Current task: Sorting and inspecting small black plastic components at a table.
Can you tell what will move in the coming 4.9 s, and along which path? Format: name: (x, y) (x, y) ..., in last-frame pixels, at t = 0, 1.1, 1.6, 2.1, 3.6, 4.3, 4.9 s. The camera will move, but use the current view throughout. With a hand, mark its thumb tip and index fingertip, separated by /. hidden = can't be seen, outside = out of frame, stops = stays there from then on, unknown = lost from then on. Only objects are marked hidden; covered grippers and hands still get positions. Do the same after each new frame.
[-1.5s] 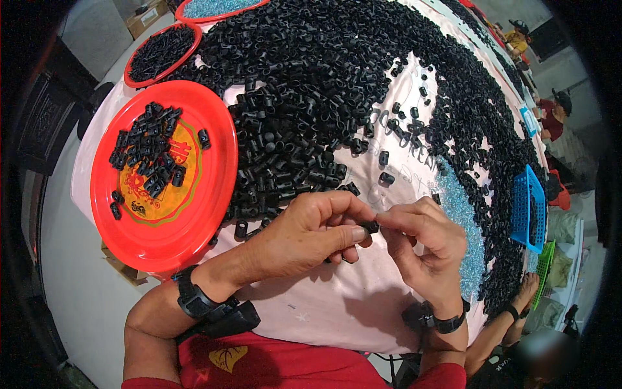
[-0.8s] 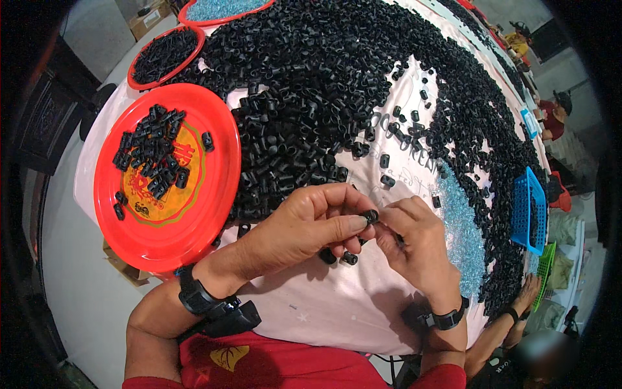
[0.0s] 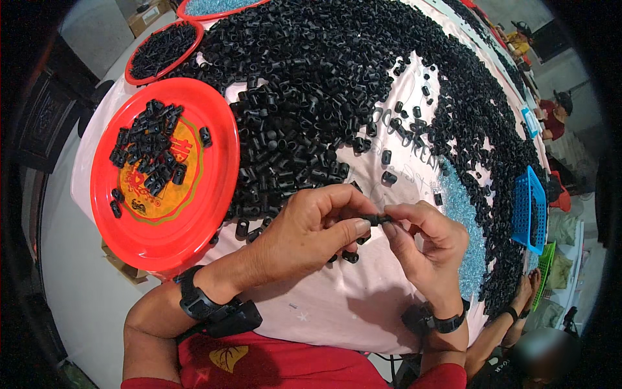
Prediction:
black plastic shell: (370, 220) (363, 236) (365, 236) (362, 228) (370, 225) (370, 228) (363, 234)
small black plastic insert: (385, 219) (373, 237) (372, 235) (370, 228) (385, 227) (382, 226) (370, 232)
left hand: (369, 228)/(375, 218) (358, 242)/(358, 232) (354, 242)/(368, 229) (358, 237)/(366, 228) (371, 234)/(377, 229) (368, 234)/(368, 225) (358, 241)/(355, 233)
right hand: (387, 227)/(386, 210) (378, 246)/(379, 234) (380, 245)/(379, 234) (382, 243)/(377, 223) (392, 237)/(388, 220) (388, 234)/(383, 216) (380, 246)/(378, 231)

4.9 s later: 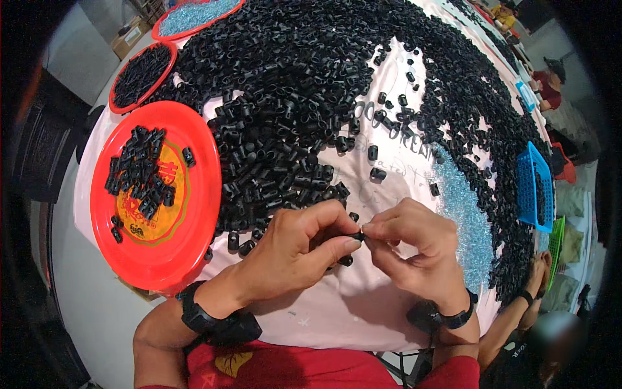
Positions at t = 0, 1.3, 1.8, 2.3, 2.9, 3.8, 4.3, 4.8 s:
black plastic shell: (356, 236) (354, 231) (362, 236) (361, 241) (363, 243) (364, 251) stops
left hand: (351, 244)/(349, 236) (355, 227)/(359, 226) (359, 226)/(373, 229) (356, 239)/(367, 262) (361, 240)/(372, 263) (359, 246)/(374, 266) (359, 250)/(375, 267) (355, 252)/(366, 271)
right hand: (375, 247)/(371, 232) (355, 250)/(360, 216) (354, 248)/(362, 210) (355, 252)/(358, 222) (354, 258)/(357, 220) (355, 265)/(353, 223) (352, 274)/(350, 232) (354, 268)/(352, 233)

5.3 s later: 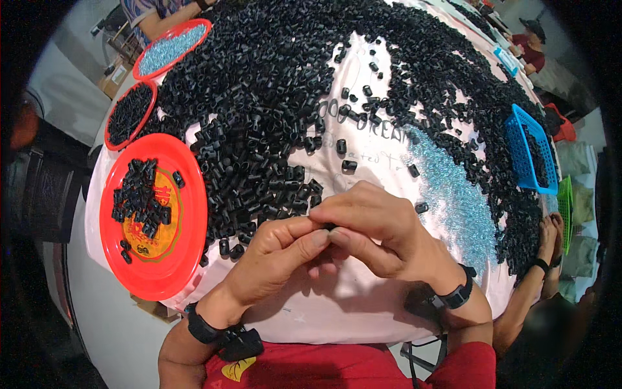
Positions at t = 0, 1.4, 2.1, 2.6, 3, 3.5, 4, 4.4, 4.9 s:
black plastic shell: (328, 230) (332, 215) (333, 197) (329, 199) (326, 199) (327, 199) (325, 201) (331, 202) (333, 203)
small black plastic insert: hidden (363, 124) (347, 166) (336, 193) (335, 194) (335, 193) (333, 196) (338, 200) (340, 200)
left hand: (321, 234)/(343, 239) (331, 217)/(346, 210) (332, 200)/(344, 190) (328, 203)/(340, 192) (324, 202)/(335, 191) (324, 207)/(333, 191) (323, 205)/(331, 194) (327, 209)/(333, 198) (328, 210)/(335, 198)
right hand: (333, 242)/(322, 215) (371, 132)/(367, 120) (358, 167)/(357, 158) (352, 201)/(331, 182) (352, 199)/(335, 182) (347, 200)/(338, 184) (349, 203)/(338, 187) (349, 205)/(340, 193) (353, 205)/(346, 193)

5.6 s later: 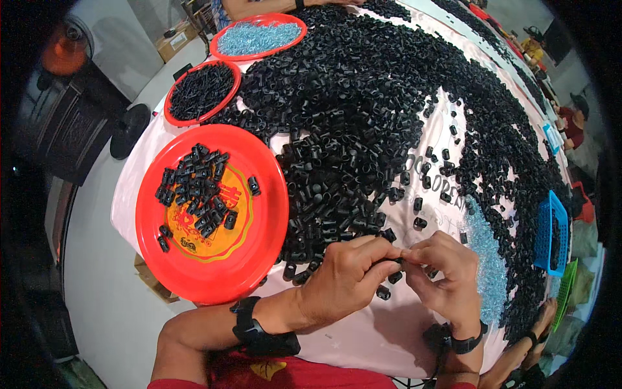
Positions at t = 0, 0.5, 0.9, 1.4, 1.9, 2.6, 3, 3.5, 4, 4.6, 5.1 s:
black plastic shell: (397, 261) (400, 254) (399, 256) (401, 258) (403, 261) hidden hidden hidden hidden (234, 179) (234, 179)
left hand: (392, 264)/(397, 254) (397, 253)/(400, 251) (400, 251)/(403, 261) (404, 257)/(416, 260) (399, 255)/(411, 263) (387, 241)/(404, 249) (383, 253)/(400, 256) (376, 254)/(390, 263) (228, 185)/(260, 181) outside outside
right hand: (410, 268)/(409, 257) (399, 266)/(407, 242) (391, 271)/(402, 241) (387, 273)/(401, 237) (389, 271)/(401, 237) (395, 260)/(407, 230) (396, 266)/(414, 238) (399, 274)/(409, 239) (409, 254)/(404, 230) (402, 259)/(399, 236) (423, 229)/(426, 198)

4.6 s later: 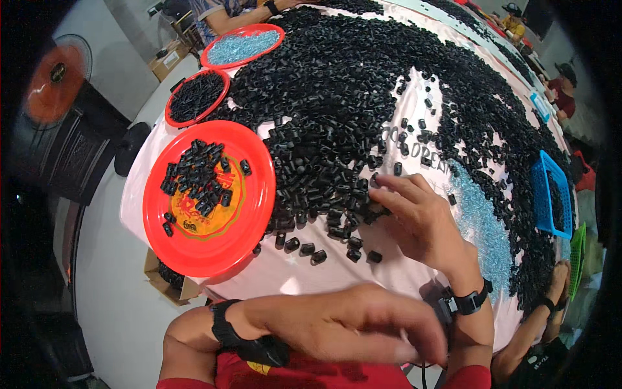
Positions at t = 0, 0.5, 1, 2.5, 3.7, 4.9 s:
left hand: (413, 362)/(434, 362) outside (376, 321)/(399, 377) (373, 198)/(381, 178) (378, 168)/(368, 162) (378, 238)/(379, 178)
right hand: (389, 222)/(382, 199) (408, 194)/(405, 163) (411, 191)/(403, 170) (431, 183)/(424, 170) (458, 204)/(455, 200) (446, 191)/(446, 183)

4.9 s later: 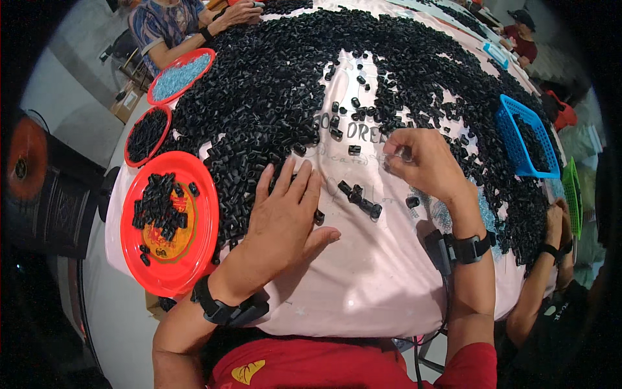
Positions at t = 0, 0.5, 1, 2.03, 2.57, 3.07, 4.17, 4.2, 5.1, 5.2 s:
black plastic shell: hidden hidden hidden hidden (342, 181) (326, 187) (341, 192) (340, 191) (316, 184) (322, 187)
left hand: (333, 228)/(317, 168) (322, 223)/(309, 173) (340, 185)/(341, 164) (341, 168)/(344, 176) (342, 191)/(347, 172) (320, 187)/(330, 175) (331, 188)/(349, 187) (328, 190)/(345, 187) (307, 186)/(317, 178) (311, 189)/(322, 182)
right hand: (394, 163)/(393, 154) (395, 160)/(393, 153) (369, 174)/(371, 173) (360, 169)/(357, 163) (377, 169)/(371, 165) (357, 182)/(347, 169) (349, 199)/(329, 180) (351, 200)/(332, 181) (368, 197)/(361, 190) (369, 197)/(361, 188)

